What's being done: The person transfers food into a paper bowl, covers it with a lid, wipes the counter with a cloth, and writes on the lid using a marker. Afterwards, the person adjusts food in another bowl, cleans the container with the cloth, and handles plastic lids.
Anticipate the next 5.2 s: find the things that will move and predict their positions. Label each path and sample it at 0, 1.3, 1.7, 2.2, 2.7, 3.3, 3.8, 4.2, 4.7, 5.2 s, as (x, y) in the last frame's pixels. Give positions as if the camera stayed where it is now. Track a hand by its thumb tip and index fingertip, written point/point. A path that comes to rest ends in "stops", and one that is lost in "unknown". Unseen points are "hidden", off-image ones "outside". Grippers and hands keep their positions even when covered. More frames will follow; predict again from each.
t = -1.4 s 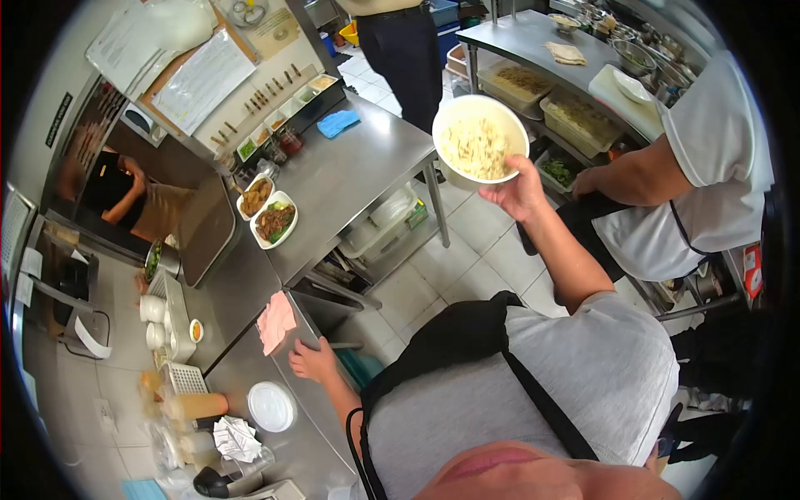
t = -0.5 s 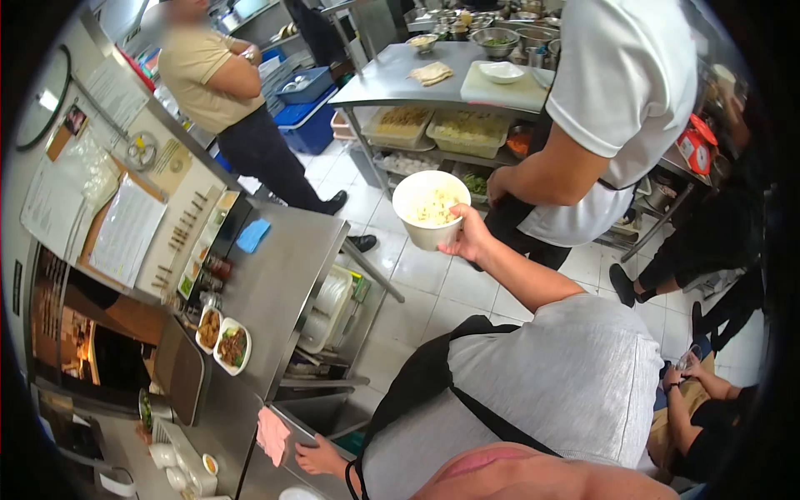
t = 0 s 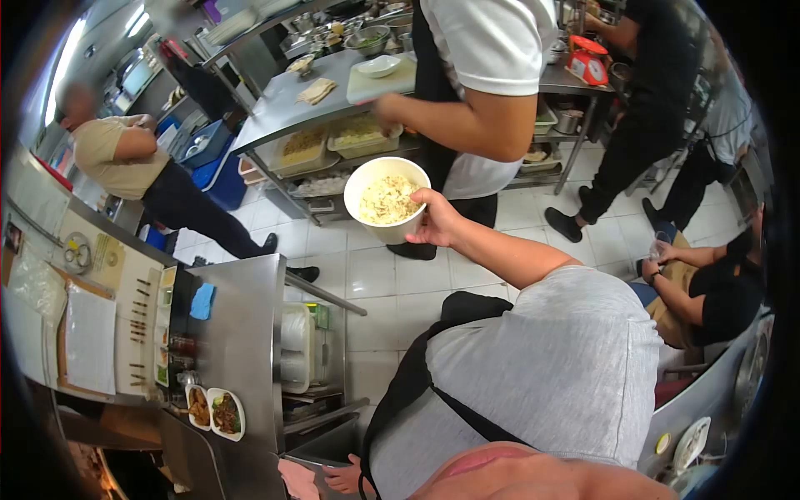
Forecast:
white paper bowl: (389, 199) (651, 115) (641, 120) (637, 99) (635, 123) (622, 131) (600, 149) (576, 142) (564, 154) (567, 145)
left hand: (348, 460)/(322, 471) (489, 275)/(468, 269) (417, 230)/(412, 229) (411, 197)/(406, 198) (557, 136)/(555, 145) (609, 115)/(605, 128) (591, 143)/(591, 153) (566, 139)/(562, 146) (551, 156)/(547, 156) (555, 145)/(555, 150)
right hand: (412, 195)/(401, 198) (661, 118)/(653, 120) (651, 123)/(642, 125) (646, 105)/(639, 109) (645, 133)/(636, 133) (632, 139)/(622, 145) (611, 153)/(606, 161) (626, 103)/(636, 86) (605, 112)/(611, 100) (609, 144)/(614, 124)

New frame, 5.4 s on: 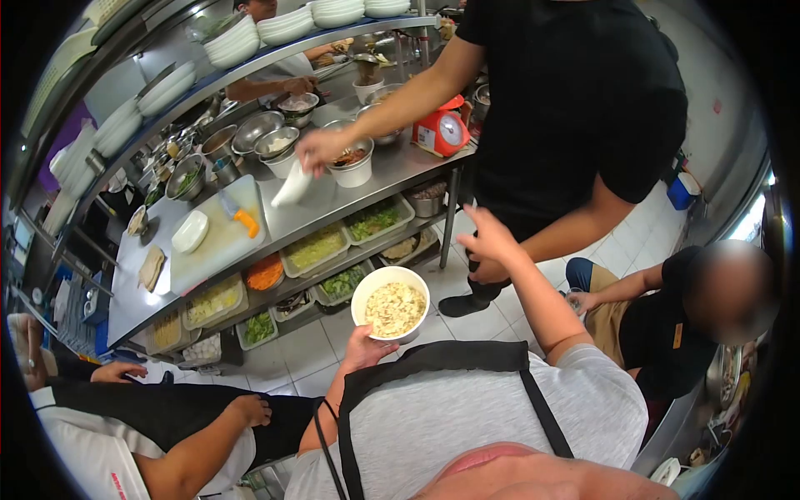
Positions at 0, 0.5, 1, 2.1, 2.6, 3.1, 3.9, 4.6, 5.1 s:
white paper bowl: (390, 305) (362, 312) (367, 301) (442, 299) (438, 295) (445, 293) (439, 292) (418, 306) (364, 290)
white paper bowl: hidden hidden hidden hidden hidden hidden (461, 44) (415, 82) (447, 209)
left hand: (370, 326)/(383, 312) (345, 337)/(357, 320) (349, 323)/(364, 310) (415, 314)/(420, 298) (410, 309)/(418, 293) (418, 303)/(431, 295) (423, 311)/(429, 301) (403, 329)/(409, 314) (354, 312)/(364, 300)
right hand: (461, 238)/(466, 210) (532, 99)/(574, 63) (557, 70)/(576, 43) (458, 258)/(436, 275) (453, 256)/(432, 271) (460, 258)/(440, 270) (490, 111)/(514, 78) (437, 87)/(437, 89) (473, 206)/(482, 198)

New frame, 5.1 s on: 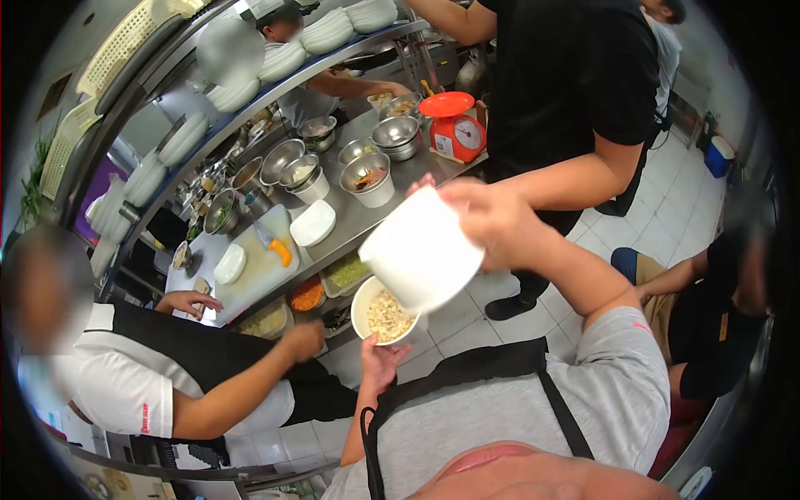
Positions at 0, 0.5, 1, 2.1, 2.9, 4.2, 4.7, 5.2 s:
white paper bowl: (385, 314) (376, 307) (382, 261) (383, 231) (420, 224) (373, 211) (385, 181) (390, 213)
white paper bowl: (421, 250) (496, 312) (471, 268) (432, 255) (448, 264) (440, 253) (471, 247) (465, 253)
left hand: (374, 336)/(388, 323) (361, 328)/(373, 319) (372, 288)/(348, 272) (400, 266)/(362, 225) (416, 268)/(411, 243) (401, 256)/(343, 233) (402, 234)/(344, 200) (405, 253)/(348, 229)
right hand: (462, 236)/(470, 227) (532, 303)/(542, 295) (490, 254)/(489, 260) (451, 241)/(446, 247) (460, 236)/(449, 241) (468, 243)/(450, 249) (501, 243)/(484, 247) (494, 250)/(478, 252)

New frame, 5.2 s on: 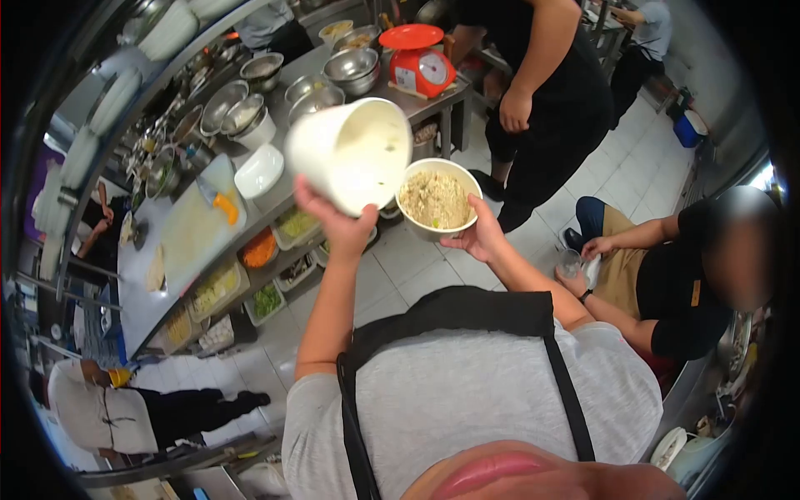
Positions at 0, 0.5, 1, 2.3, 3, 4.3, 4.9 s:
white paper bowl: (351, 154) (244, 254) (235, 427) (164, 449) (125, 383) hidden hidden
white paper bowl: (439, 199) (401, 222) (287, 288) (138, 324) (128, 301) (130, 314) (129, 317)
left hand: (372, 201)/(300, 176) (235, 287)/(254, 270) (239, 453)/(248, 435) (168, 461)/(175, 457) (123, 393)/(132, 391) (157, 344)/(163, 349) (165, 285)/(172, 288)
right hand: (470, 195)/(450, 196) (428, 214)/(412, 221) (296, 273)/(294, 280) (133, 311)/(138, 322) (124, 290)/(131, 298) (128, 320)/(133, 315) (125, 330)/(132, 324)

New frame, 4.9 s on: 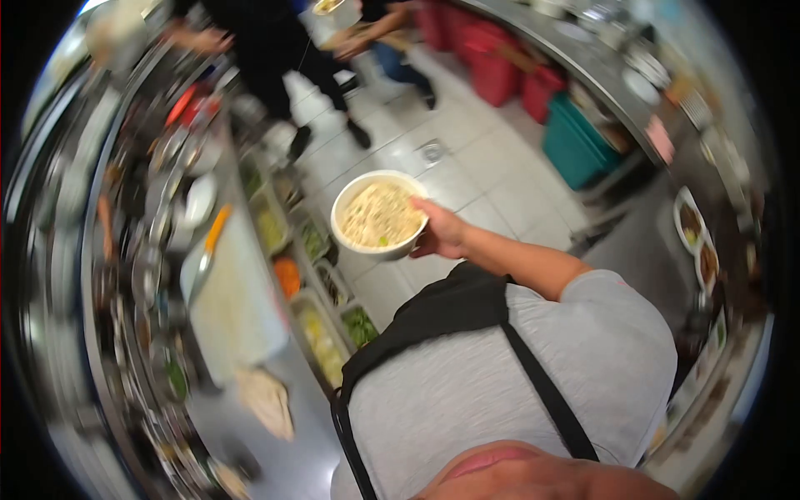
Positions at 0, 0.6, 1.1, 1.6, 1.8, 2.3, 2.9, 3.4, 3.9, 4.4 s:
white paper bowl: (380, 215) (381, 145) (446, 110) (512, 44) (510, 37) (552, 29) (583, 38) stops
clear plastic lid: hidden hidden (566, 39) (566, 39) (566, 39) (566, 39) (566, 39) (566, 39) (563, 38) (592, 45)
pink cloth: (660, 139) (660, 139) (660, 139) (660, 139) (660, 139) (654, 138) (596, 54) (603, 57) (608, 67) (610, 66)
left hand: (353, 355)/(363, 356) (352, 138)/(380, 147) (424, 102)/(441, 118) (491, 49)/(496, 57) (490, 42)/(495, 50) (537, 28)/(540, 34) (572, 37)/(574, 44) (580, 30)/(578, 36) (562, 45)/(561, 43) (579, 45)/(581, 42)
right hand: (410, 200)/(397, 212) (405, 142)/(412, 146) (473, 117)/(461, 127) (539, 62)/(528, 73) (547, 52)/(539, 61) (643, 127)/(654, 133) (599, 57)/(596, 56) (605, 55)/(601, 56) (615, 64)/(616, 65) (598, 68)/(604, 61)

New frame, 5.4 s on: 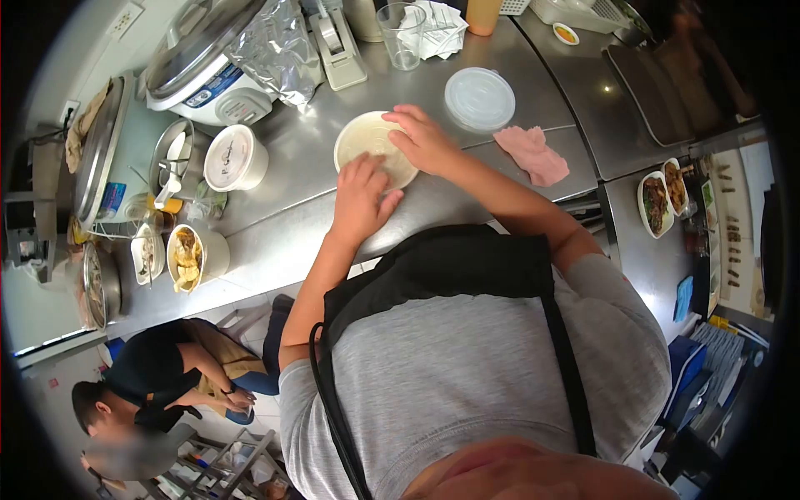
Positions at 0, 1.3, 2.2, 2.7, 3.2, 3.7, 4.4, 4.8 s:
pink cloth: (532, 154) (532, 154) (532, 154) (522, 152) (258, 219) (285, 240) (444, 175) (559, 152)
left hand: (391, 191)/(386, 176) (359, 170)/(340, 153) (360, 163)/(337, 145) (324, 277)/(353, 270) (320, 372)/(327, 373) (297, 378)/(302, 380) (357, 167)/(351, 139) (369, 114)/(357, 106)
right hand: (393, 134)/(387, 117) (410, 131)/(401, 113) (398, 187)/(373, 168) (519, 166)/(519, 144) (278, 218)/(260, 215) (299, 250)/(287, 257) (439, 187)/(434, 183) (564, 154)/(560, 146)

